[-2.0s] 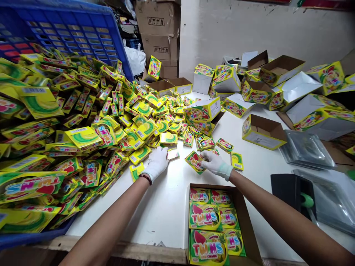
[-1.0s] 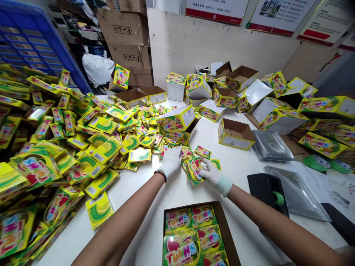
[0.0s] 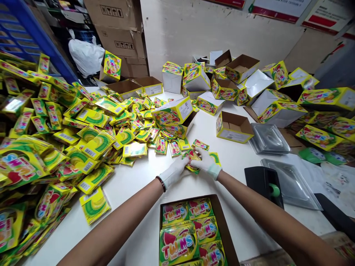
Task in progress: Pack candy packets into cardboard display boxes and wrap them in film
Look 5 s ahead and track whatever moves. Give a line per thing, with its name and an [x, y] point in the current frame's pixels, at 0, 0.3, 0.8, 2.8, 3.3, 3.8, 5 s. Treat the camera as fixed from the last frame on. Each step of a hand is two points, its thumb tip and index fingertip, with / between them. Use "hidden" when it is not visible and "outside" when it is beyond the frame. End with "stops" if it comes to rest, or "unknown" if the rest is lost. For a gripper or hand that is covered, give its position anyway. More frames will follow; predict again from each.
stack of yellow-green candy packets: [192, 161] [189, 164] [191, 165] [187, 247] [180, 245] [175, 241] [174, 263]
left hand: [191, 156]/[193, 158] [184, 157]/[181, 150] [187, 157]/[184, 150] unknown
right hand: [190, 162]/[193, 151] [189, 176]/[187, 154] [186, 174]/[185, 158] [203, 224]/[201, 203] [192, 226]/[187, 210] [181, 232]/[179, 211] unknown

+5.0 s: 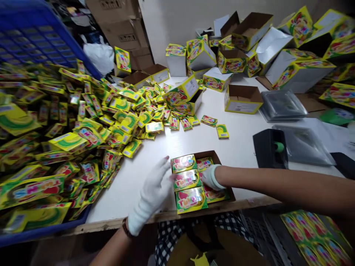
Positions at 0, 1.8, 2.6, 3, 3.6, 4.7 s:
yellow-green candy packet: [155, 127] [149, 127] [203, 160] [205, 159] hidden hidden
left hand: [171, 176]/[172, 162] [157, 132]/[155, 125] [194, 175]/[186, 158] [193, 176]/[185, 160] [194, 181]/[185, 162] [191, 176]/[184, 160]

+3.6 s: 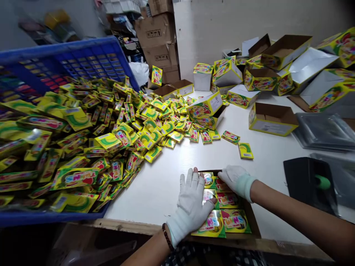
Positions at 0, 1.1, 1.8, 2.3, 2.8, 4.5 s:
yellow-green candy packet: [245, 151] [245, 151] [245, 147] [256, 178] hidden hidden
yellow-green candy packet: [231, 137] [231, 137] [231, 137] [231, 137] [231, 137] [230, 198]
left hand: [214, 200]/[205, 177] [211, 195]/[204, 174] [240, 197]/[238, 188] [232, 202]/[229, 199] [222, 233]/[219, 203] [217, 233]/[217, 204]
right hand: [224, 180]/[224, 181] [223, 198]/[213, 183] [239, 154]/[246, 149] [261, 176]/[255, 173] unknown

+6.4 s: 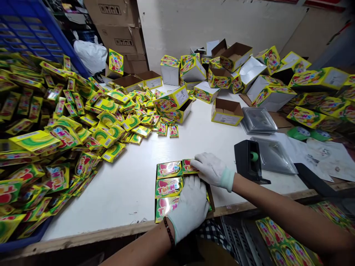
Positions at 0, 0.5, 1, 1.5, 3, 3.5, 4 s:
yellow-green candy packet: [174, 131] [174, 131] [174, 131] [174, 131] [194, 191] [195, 198] [195, 185]
yellow-green candy packet: [163, 129] [163, 129] [163, 129] [163, 129] [150, 157] [170, 186] [171, 183]
left hand: [209, 200]/[204, 182] [213, 211]/[207, 215] [187, 197]/[182, 175] [188, 197]/[183, 176] [153, 169]/[144, 153] [169, 200]/[164, 177] [170, 198]/[164, 175]
right hand: [198, 170]/[192, 165] [193, 174]/[190, 170] [193, 175]/[191, 169] [195, 193]/[186, 177] [204, 203]/[200, 192] [202, 210]/[190, 192] [208, 197]/[199, 191]

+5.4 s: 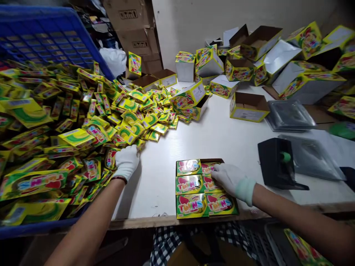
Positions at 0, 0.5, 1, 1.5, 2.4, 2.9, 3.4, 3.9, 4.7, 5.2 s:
yellow-green candy packet: [136, 146] [205, 154] [212, 166] [209, 167] hidden hidden hidden hidden hidden hidden
yellow-green candy packet: hidden hidden hidden hidden hidden hidden hidden [161, 125] [163, 140] [163, 138]
left hand: [137, 154]/[134, 150] [201, 167]/[199, 158] [196, 174]/[196, 164] [191, 160]/[191, 151] [216, 174]/[218, 169] [220, 178]/[224, 172] [219, 177]/[214, 180] [161, 129]/[159, 128] [164, 158]/[159, 153] [165, 144]/[160, 137]
right hand: [217, 179]/[217, 181] [210, 156]/[204, 147] [214, 160]/[209, 160] [215, 166]/[209, 162] [220, 160]/[220, 163] [228, 159]/[224, 159] [225, 154]/[221, 145] [202, 184]/[200, 169] [216, 192]/[215, 197] [209, 189]/[210, 193]

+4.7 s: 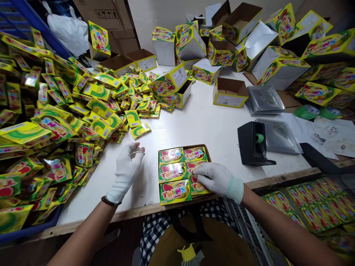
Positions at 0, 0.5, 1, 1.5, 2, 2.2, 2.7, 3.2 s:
yellow-green candy packet: [140, 131] [143, 128] [168, 135] hidden hidden hidden hidden hidden
yellow-green candy packet: [133, 118] [133, 118] [133, 118] [133, 116] [115, 139] stops
yellow-green candy packet: hidden hidden hidden hidden [147, 121] [181, 139] [191, 152] [192, 151]
left hand: [143, 149]/[138, 144] [146, 135]/[140, 127] [170, 139]/[170, 140] [142, 123]/[131, 116] [152, 121]/[137, 107] [184, 146]/[173, 127] [176, 156]/[173, 148] [184, 162]/[177, 145]
right hand: [197, 176]/[197, 181] [191, 175]/[192, 178] [201, 160]/[196, 143] [198, 162]/[193, 161] [203, 153]/[198, 146] [196, 133]/[192, 130] [195, 144]/[189, 147] [191, 151]/[187, 143]

